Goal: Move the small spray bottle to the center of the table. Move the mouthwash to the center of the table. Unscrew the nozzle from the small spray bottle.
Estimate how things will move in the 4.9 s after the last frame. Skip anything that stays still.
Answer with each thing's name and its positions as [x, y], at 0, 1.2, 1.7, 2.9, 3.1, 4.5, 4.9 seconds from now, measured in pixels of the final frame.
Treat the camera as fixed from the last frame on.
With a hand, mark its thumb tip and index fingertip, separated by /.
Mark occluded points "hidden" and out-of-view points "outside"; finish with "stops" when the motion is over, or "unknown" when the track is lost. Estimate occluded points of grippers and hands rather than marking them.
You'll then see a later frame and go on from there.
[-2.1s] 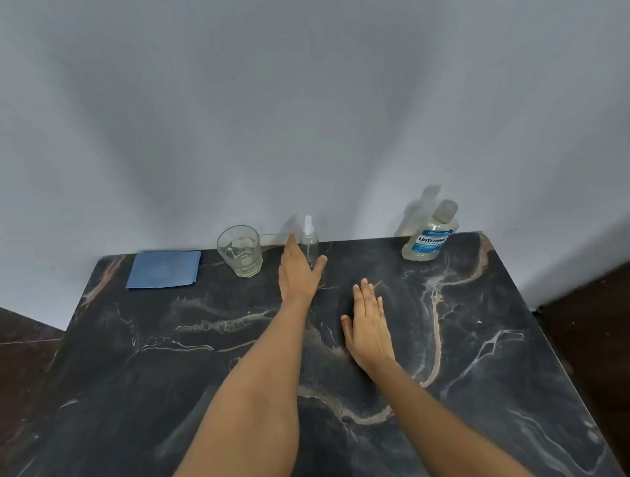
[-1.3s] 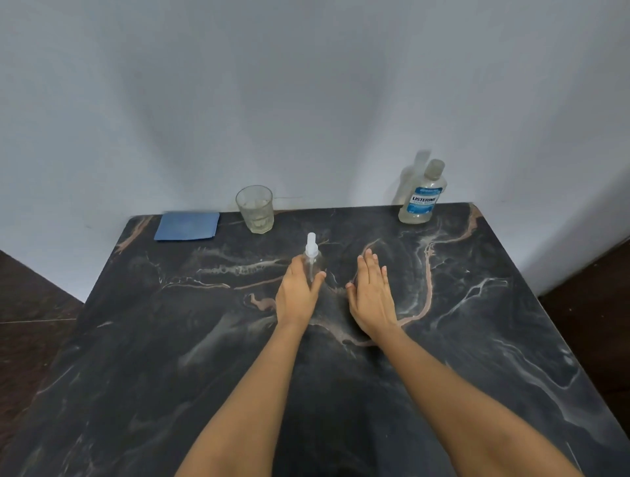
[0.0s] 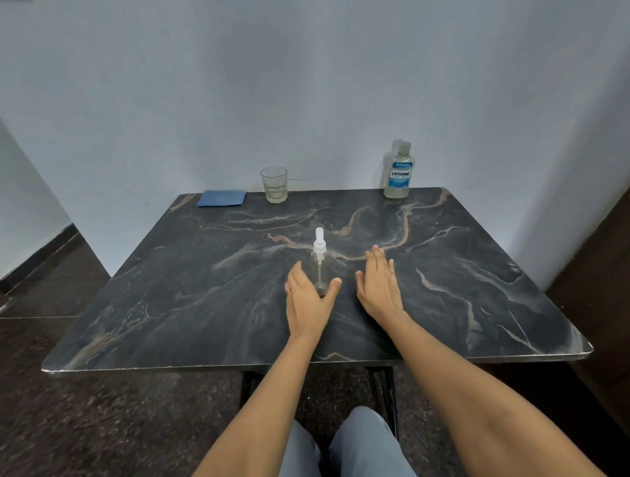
white pump nozzle with tube: [319, 244] [319, 244] [319, 244] [319, 244] [319, 244] [320, 245] [325, 220]
Listerine mouthwash bottle: [400, 177] [400, 177] [401, 174] [433, 260] stops
translucent white mouthwash cap: [405, 148] [405, 148] [405, 149] [442, 224] stops
left hand: [334, 278]/[301, 269] [384, 235]/[366, 223] [381, 237]/[366, 227] [353, 279]/[339, 271] [335, 279]/[302, 266] [332, 281]/[321, 273] [332, 281]/[317, 269]
right hand: [363, 270]/[371, 251] [391, 196]/[424, 185] [384, 187]/[406, 179] [406, 280]/[438, 265] [408, 285]/[455, 267] [332, 250]/[328, 238] [317, 228]/[315, 216]

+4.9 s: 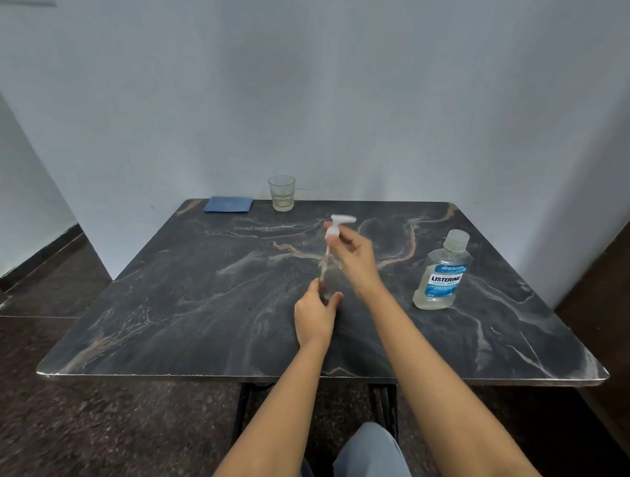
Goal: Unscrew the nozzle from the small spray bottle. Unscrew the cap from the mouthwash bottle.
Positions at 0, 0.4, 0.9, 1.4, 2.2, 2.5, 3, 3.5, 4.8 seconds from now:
white pump nozzle with tube: [335, 230] [357, 239] [361, 284] [363, 290] stops
translucent white mouthwash cap: [456, 240] [456, 240] [456, 240] hidden hidden [457, 240] hidden hidden [495, 221]
left hand: [339, 292]/[323, 279] [340, 291]/[321, 278] [345, 292]/[308, 274] [437, 292]/[405, 265] [448, 286]/[438, 273] [444, 291]/[438, 278] [443, 293]/[435, 278] [443, 293]/[433, 280] [445, 296]/[432, 283]
right hand: [326, 237]/[324, 225] [350, 243]/[355, 245] [355, 278]/[370, 281] [449, 203]/[475, 211] [445, 232]/[465, 251] [442, 235]/[467, 243] [447, 225]/[466, 246] [443, 233]/[467, 243] [485, 228]/[476, 216]

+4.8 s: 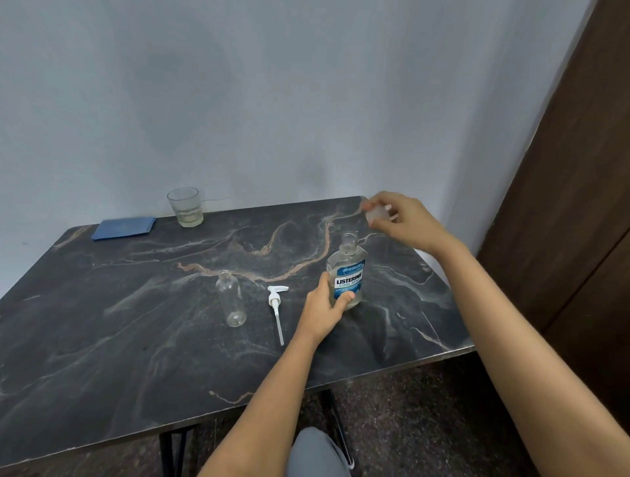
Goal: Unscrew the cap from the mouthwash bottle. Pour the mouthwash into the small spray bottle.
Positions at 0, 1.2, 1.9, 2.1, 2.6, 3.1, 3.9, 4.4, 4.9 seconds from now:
Listerine mouthwash bottle: [346, 278] [331, 281] [287, 274] [280, 272] [275, 274] [271, 268] stops
translucent white mouthwash cap: [377, 214] [382, 293] [382, 293] [382, 293] [382, 293] [382, 293] hidden hidden hidden
left hand: [352, 292]/[340, 280] [241, 310]/[192, 299] [242, 311]/[226, 295] [241, 311]/[220, 289] stops
right hand: [372, 221]/[364, 210] [330, 290]/[335, 269] [296, 281]/[286, 256] [291, 279]/[280, 253] [285, 279]/[275, 251] [288, 270]/[273, 243] [288, 265]/[270, 237] stops

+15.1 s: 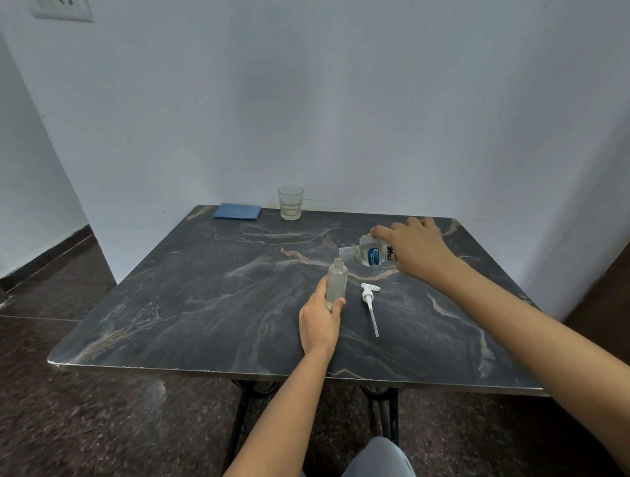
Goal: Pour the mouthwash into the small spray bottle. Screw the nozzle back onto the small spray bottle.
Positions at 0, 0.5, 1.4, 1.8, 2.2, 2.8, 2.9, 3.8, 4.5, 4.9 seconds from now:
white pump nozzle with tube: [368, 296] [368, 296] [368, 296] [368, 296] [368, 296] [368, 296] [368, 296] [369, 279] [350, 216] [342, 239]
Listerine mouthwash bottle: [375, 252] [376, 252] [375, 252] [378, 256] [384, 265] [423, 284] stops
right hand: [398, 246]/[373, 226] [399, 246]/[374, 225] [399, 244]/[372, 224] [399, 255]/[378, 232] [395, 276]/[385, 250] [419, 294]/[431, 273] [418, 300]/[429, 276] [370, 271]/[367, 267] [349, 219]/[361, 211] [341, 241]/[351, 233]

